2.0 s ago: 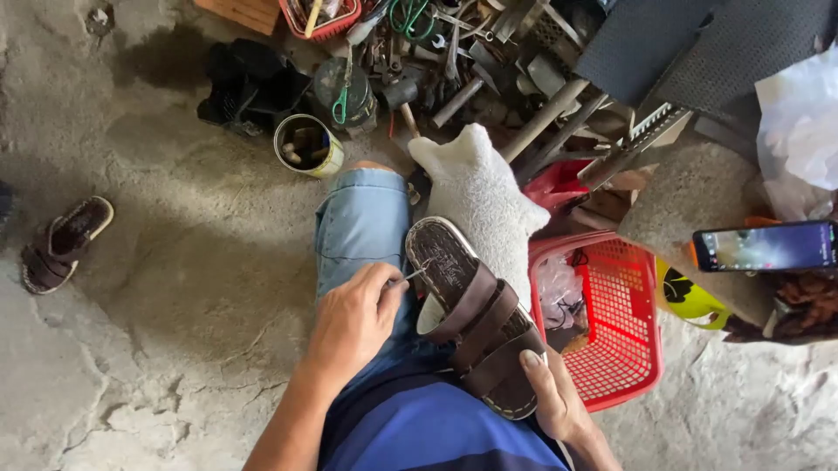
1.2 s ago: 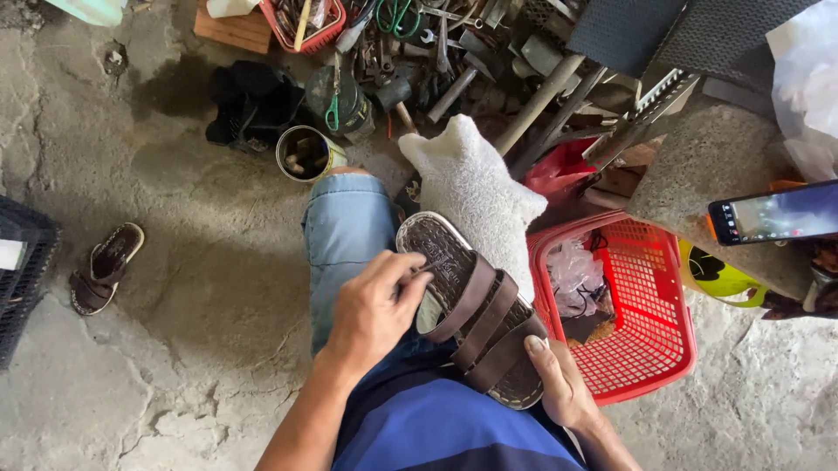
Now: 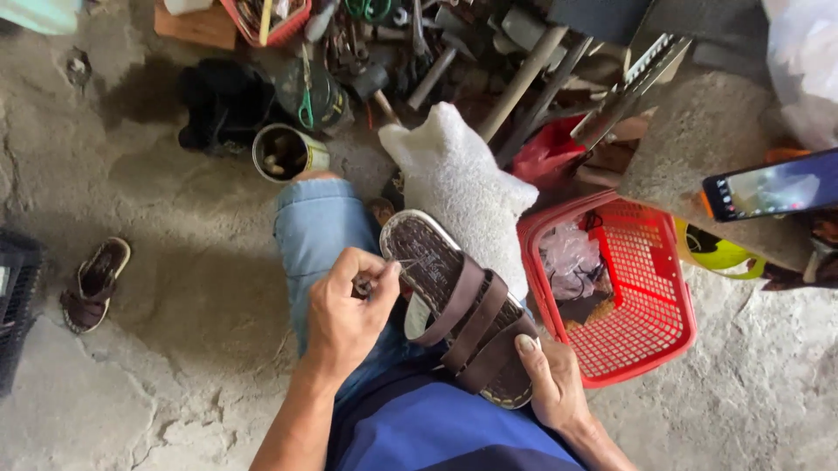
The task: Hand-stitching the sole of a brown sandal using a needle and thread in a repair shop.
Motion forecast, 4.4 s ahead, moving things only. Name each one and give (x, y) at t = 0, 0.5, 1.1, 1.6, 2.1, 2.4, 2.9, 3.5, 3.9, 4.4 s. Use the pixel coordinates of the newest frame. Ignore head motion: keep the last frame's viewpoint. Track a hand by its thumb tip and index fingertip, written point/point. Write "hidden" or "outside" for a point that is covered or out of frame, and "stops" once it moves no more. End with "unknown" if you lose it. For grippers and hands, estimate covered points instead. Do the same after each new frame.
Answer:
brown strapped sandal: (461, 309) (463, 310) (465, 310) (468, 312) (463, 309) (444, 311) (436, 318) (436, 318) (423, 316) (431, 311)
stitching awl needle: (376, 277) (398, 283) (408, 281) (423, 269) (385, 294) (299, 302) (211, 309) (377, 279) (381, 274) (387, 276)
left hand: (395, 267)/(379, 282) (382, 270)/(395, 254) (400, 268)/(394, 248) (406, 263)/(412, 239) (372, 318)/(365, 337) (189, 351)/(194, 345) (215, 324)/(200, 306) (371, 274)/(366, 286) (371, 281)/(384, 273) (376, 283)/(391, 282)
right hand: (525, 342)/(543, 375) (527, 343)/(547, 374) (527, 346)/(547, 379) (526, 347)/(545, 381) (506, 352)/(530, 382) (471, 360)/(505, 381) (630, 258)/(625, 300) (441, 275)/(422, 250) (472, 286)/(447, 294) (572, 276)/(569, 331)

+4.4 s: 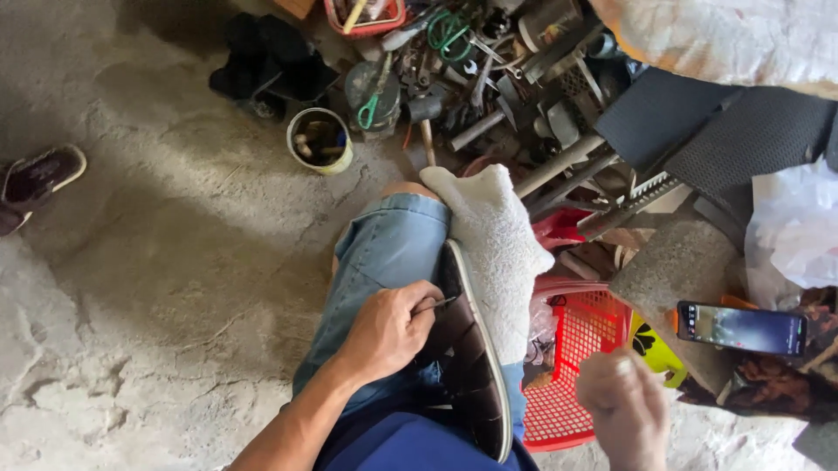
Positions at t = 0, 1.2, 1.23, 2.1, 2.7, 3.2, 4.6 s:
brown strapped sandal: (473, 351) (514, 337) (513, 337) (511, 338) (516, 345) (520, 346) (493, 356)
stitching awl needle: (437, 304) (432, 310) (436, 313) (501, 325) (508, 325) (505, 328) hidden
left hand: (426, 307)/(438, 311) (410, 342)/(428, 309) (416, 346)/(433, 313) (478, 353)/(500, 326) (482, 357)/(505, 329) (481, 358)/(504, 330) (474, 317)/(449, 324)
right hand: (616, 358)/(598, 404) (580, 379)/(563, 345) (579, 377)/(561, 345) (576, 362)/(564, 342) (587, 376)/(579, 354) (591, 381)/(580, 357) (503, 417)/(521, 393)

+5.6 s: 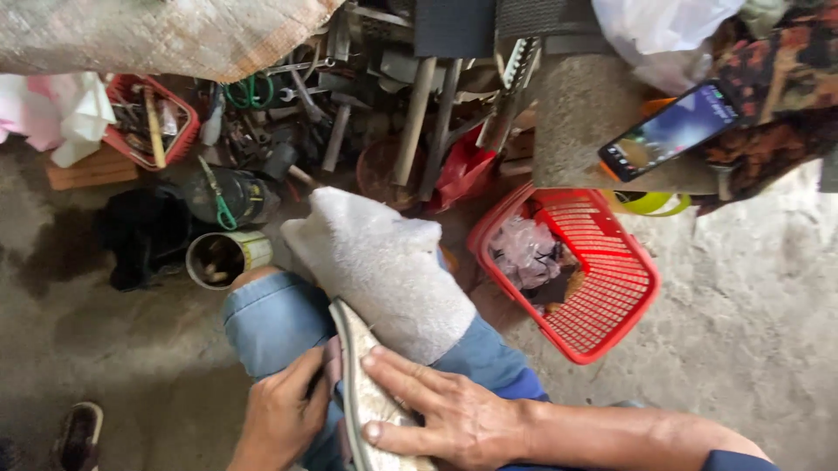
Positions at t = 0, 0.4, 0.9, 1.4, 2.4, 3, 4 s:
brown strapped sandal: (373, 399) (362, 401) (353, 410) (372, 416) (374, 411) (379, 400) (389, 371)
left hand: (329, 372)/(336, 350) (340, 379)/(331, 372) (315, 413)/(321, 402) (350, 375)/(336, 363) (330, 362)/(336, 358) (325, 352)/(336, 344) (342, 348)/(328, 360)
right hand: (403, 447)/(373, 434) (424, 353)/(414, 333) (380, 349)/(379, 345) (513, 263)/(511, 251) (392, 386)/(383, 389) (377, 340)/(356, 323) (403, 334)/(346, 316)

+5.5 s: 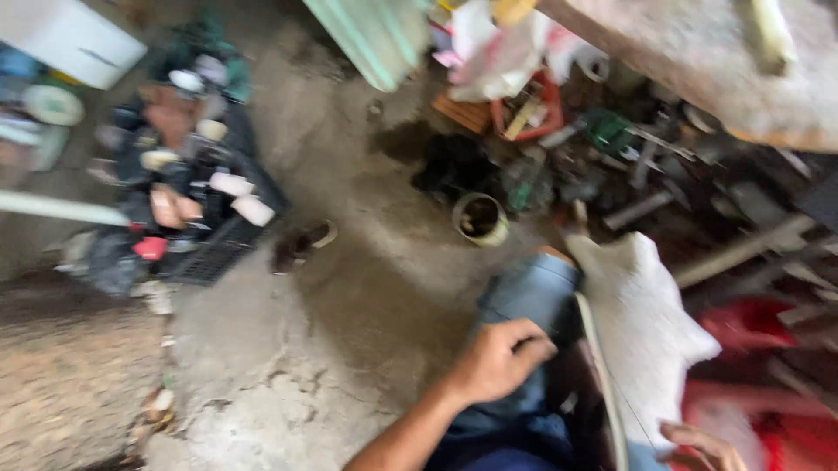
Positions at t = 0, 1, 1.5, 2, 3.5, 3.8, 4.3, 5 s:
brown strapped sandal: (589, 386) (633, 421) (635, 427) (631, 429) (593, 421) stops
stitching awl needle: hidden hidden (594, 366) (555, 359) hidden hidden (555, 366) (564, 375)
left hand: (550, 345)/(548, 353) (555, 366)/(564, 368) (585, 364)/(593, 351) (579, 366)/(577, 367) (344, 321)/(340, 340) (425, 318)/(427, 301) (550, 368)/(566, 360) (553, 377)/(573, 363)
right hand: outside/(676, 441) outside/(666, 430) outside/(673, 438) outside outside outside (614, 385)/(614, 378) (666, 449)/(659, 466)

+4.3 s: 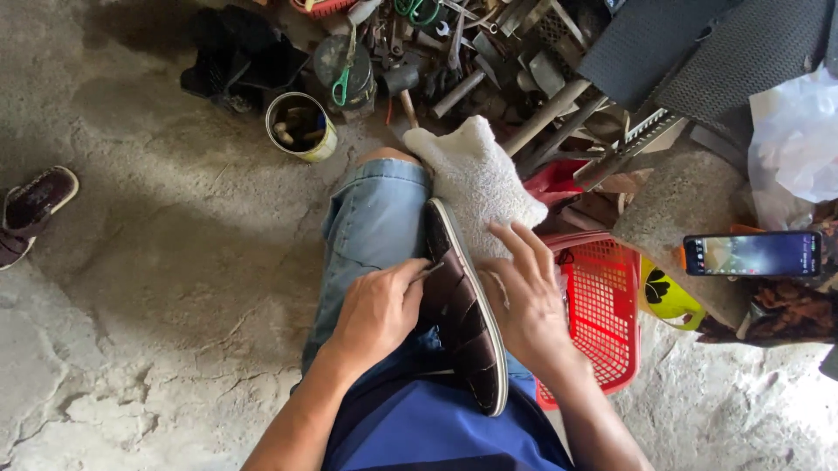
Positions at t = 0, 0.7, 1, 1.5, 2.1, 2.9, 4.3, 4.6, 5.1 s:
brown strapped sandal: (466, 307) (466, 307) (468, 296) (497, 292) (490, 294) (519, 302) (435, 313) (418, 321) (422, 330)
stitching awl needle: (424, 272) (434, 279) (390, 281) (478, 276) (500, 269) (489, 269) hidden hidden hidden
left hand: (420, 277)/(433, 263) (425, 284)/(439, 263) (395, 285)/(408, 252) (453, 313)/(471, 278) (475, 301)/(497, 273) (465, 300)/(489, 272) (445, 259)/(441, 260) (424, 270)/(419, 267) (430, 276)/(403, 287)
right hand: (483, 273)/(482, 266) (534, 314)/(530, 329) (490, 371)/(495, 314) (572, 318)/(556, 292) (570, 311)/(555, 311) (600, 341)/(559, 301) (481, 365)/(479, 317) (486, 360)/(462, 325) (481, 283)/(483, 275)

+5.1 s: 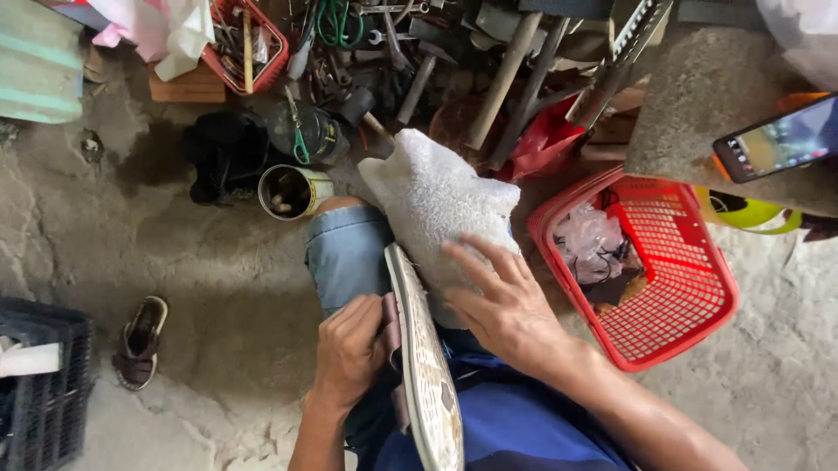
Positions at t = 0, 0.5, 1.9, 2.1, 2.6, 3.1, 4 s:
brown strapped sandal: (422, 360) (431, 355) (431, 337) (434, 336) (471, 309) (503, 302) (498, 309)
stitching awl needle: hidden hidden (353, 348) (372, 341) (389, 308) (409, 302) (451, 292)
left hand: (396, 316)/(380, 332) (388, 310)/(390, 320) (386, 340)/(355, 364) (408, 337)/(376, 349) (425, 323)/(393, 316) (388, 323)/(418, 338) (442, 292)/(428, 310)
right hand: (450, 304)/(450, 296) (442, 302)/(426, 285) (473, 313)/(447, 299) (496, 348)/(495, 362) (534, 387)/(509, 343) (591, 316)/(547, 298) (595, 317)/(544, 305)

